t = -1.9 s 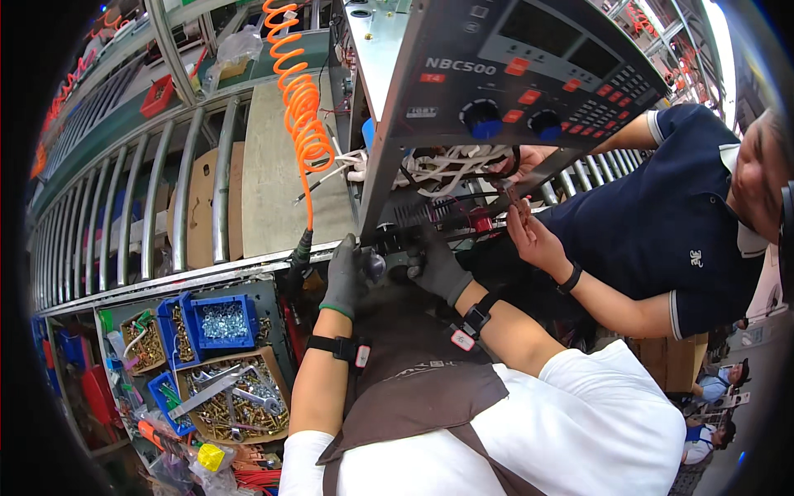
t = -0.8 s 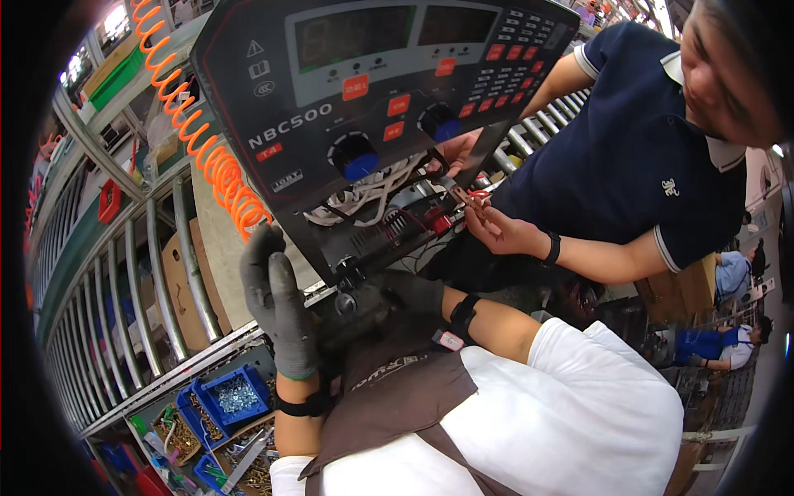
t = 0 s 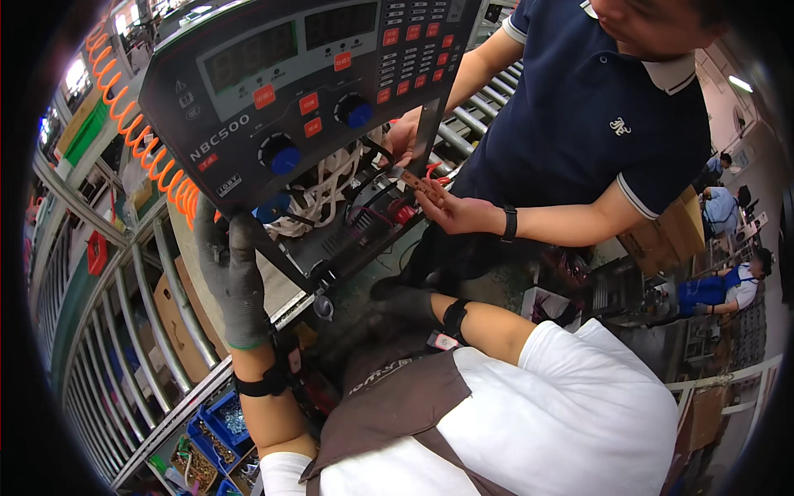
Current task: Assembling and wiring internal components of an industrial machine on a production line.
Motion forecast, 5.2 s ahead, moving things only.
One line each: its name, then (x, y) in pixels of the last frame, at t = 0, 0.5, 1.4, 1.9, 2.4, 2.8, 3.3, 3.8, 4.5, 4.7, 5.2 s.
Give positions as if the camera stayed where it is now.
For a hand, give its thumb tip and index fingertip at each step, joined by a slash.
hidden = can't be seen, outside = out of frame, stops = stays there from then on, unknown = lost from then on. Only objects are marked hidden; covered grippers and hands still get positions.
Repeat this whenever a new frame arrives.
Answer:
left hand: (239, 217)/(217, 188) (262, 245)/(235, 221) (251, 226)/(210, 191) (253, 232)/(216, 198) (288, 262)/(256, 241) (319, 323)/(308, 311) (353, 378)/(344, 376) (351, 384)/(345, 383) stops
right hand: (377, 312)/(378, 313) (446, 317)/(446, 312) (437, 312)/(441, 308) (438, 314)/(441, 309) (442, 323)/(447, 317) stops

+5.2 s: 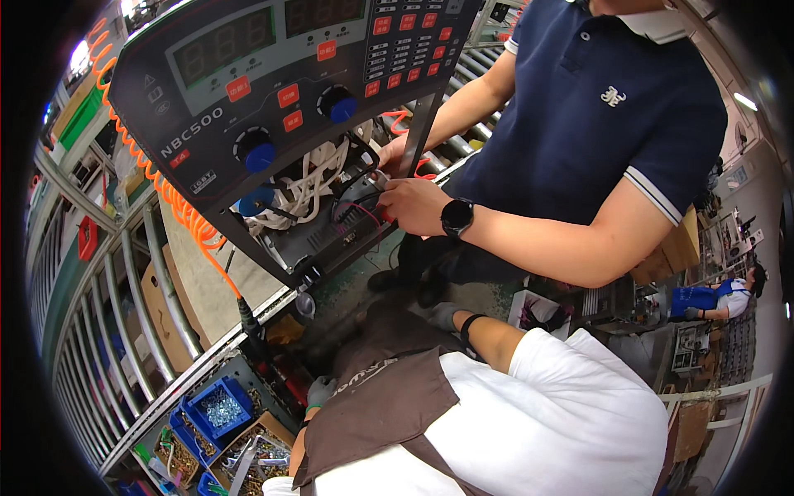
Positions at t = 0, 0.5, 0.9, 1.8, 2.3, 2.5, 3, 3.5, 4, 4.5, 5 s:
thin red wire: (359, 208) (359, 208) (359, 208) (359, 208) (359, 208) (359, 208) (359, 208) (359, 208) (359, 208) (359, 208) (372, 291)
left hand: (334, 380)/(329, 379) (337, 380)/(331, 378) (351, 369)/(347, 366) (397, 359)/(401, 348) (401, 378)/(400, 369) (395, 395)/(393, 383) (389, 385)/(389, 375) (371, 370)/(380, 363) (362, 361)/(367, 345) (324, 380)/(330, 366) (318, 355)/(326, 347)
right hand: (428, 322)/(434, 317) (425, 324)/(426, 315) (395, 335)/(395, 327) (418, 310)/(414, 291) (413, 239)/(408, 242) (413, 246)/(410, 247) (397, 287)/(389, 286) (386, 376)/(375, 377) (375, 369)/(366, 362) (377, 230)/(381, 231) (380, 224)/(371, 236)

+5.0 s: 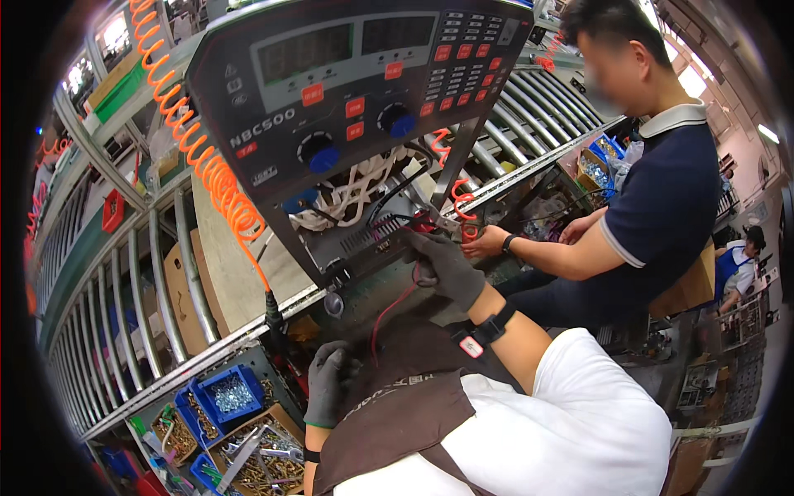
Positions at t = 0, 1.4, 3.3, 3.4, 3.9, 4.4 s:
thin red wire: (399, 298) (358, 290) (419, 240) (419, 240) (419, 240) hidden
left hand: (340, 353)/(348, 346) (363, 349)/(368, 347) (290, 339)/(299, 321) (301, 341)/(306, 323) (337, 352)/(334, 330) (309, 381)/(305, 364)
right hand: (415, 235)/(405, 245) (417, 143)/(420, 134) (432, 294)/(423, 282) (401, 305)/(387, 290) (351, 356)/(334, 344) (327, 363)/(317, 357)

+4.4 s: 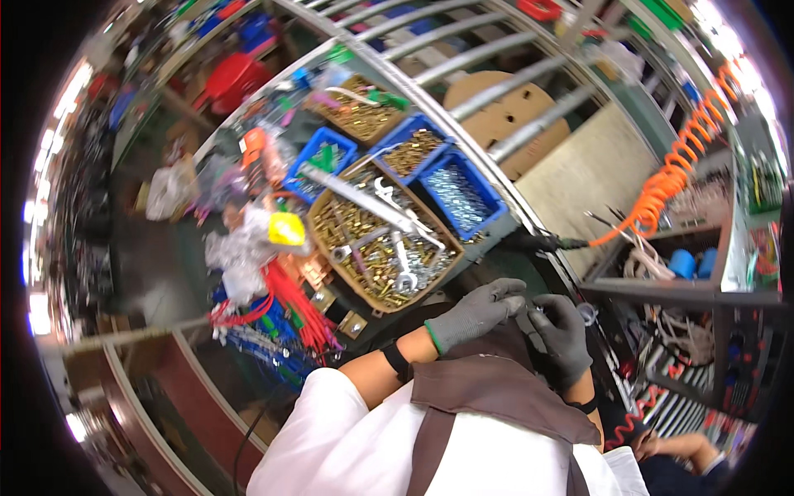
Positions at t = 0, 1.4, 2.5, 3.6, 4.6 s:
brass current shunt with purple-sleeved lead: (337, 312) (336, 313) (537, 281) (553, 286) (555, 279)
left hand: (519, 301)/(521, 286) (360, 334)/(330, 289) (506, 261)/(528, 291) (552, 270)/(562, 279) (555, 309)/(559, 277)
right hand: (534, 315)/(536, 303) (471, 314)/(470, 298) (525, 310)/(530, 288) (564, 311)/(556, 302) (572, 306)/(563, 303)

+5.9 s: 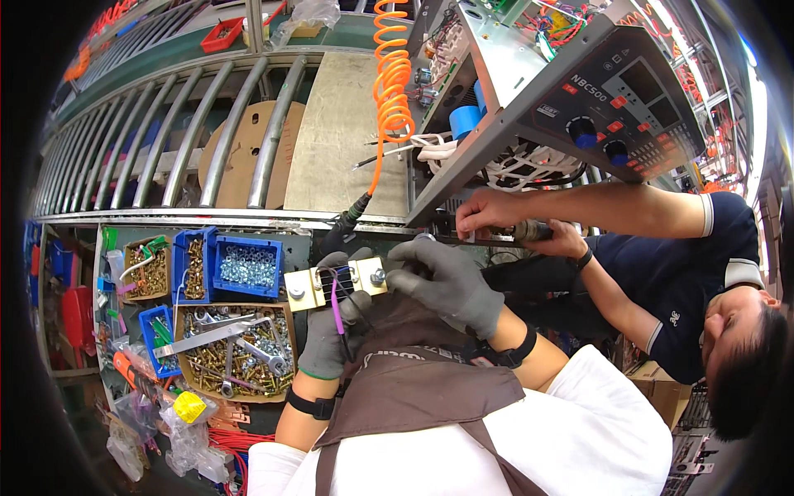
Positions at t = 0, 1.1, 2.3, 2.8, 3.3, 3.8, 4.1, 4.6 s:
brass current shunt with purple-sleeved lead: (336, 283) (429, 346) (585, 428) (595, 458) (613, 456) (620, 475) (619, 488) (626, 480)
left hand: (364, 291)/(344, 253) (456, 357)/(453, 336) (563, 434)/(570, 437) (580, 464)/(581, 467) (598, 462)/(599, 458) (615, 482)/(613, 479) (616, 495)/(617, 493) (625, 487)/(625, 483)
right hand: (398, 276)/(399, 261) (449, 363)/(455, 348) (574, 452)/(575, 449) (585, 475)/(585, 471) (607, 471)/(606, 468) (613, 486)/(614, 484) outside/(612, 495) (621, 488)/(622, 485)

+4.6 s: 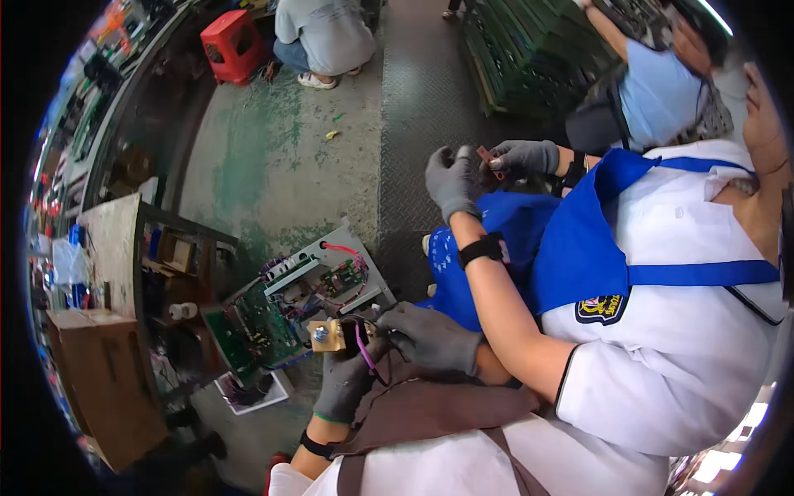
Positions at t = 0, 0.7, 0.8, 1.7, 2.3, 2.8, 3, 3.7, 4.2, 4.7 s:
brass current shunt with purple-sleeved lead: (349, 336) (316, 365) (316, 367) (366, 327) (443, 206) (423, 174) (394, 171) (327, 105) (320, 87) (303, 78)
left hand: (383, 343)/(373, 328) (340, 352)/(324, 339) (341, 354)/(324, 341) (392, 316)/(379, 304) (468, 185)/(453, 190) (447, 151)/(433, 160) (406, 148)/(397, 157) (337, 88)/(316, 106) (328, 70)/(309, 88) (311, 58)/(303, 84)
right hand: (392, 339)/(386, 326) (345, 338)/(334, 330) (345, 342)/(332, 333) (391, 298)/(389, 291) (477, 200)/(461, 199) (459, 170)/(438, 168) (425, 164)/(409, 163) (326, 109)/(329, 118) (326, 87)/(335, 94) (319, 65)/(321, 75)

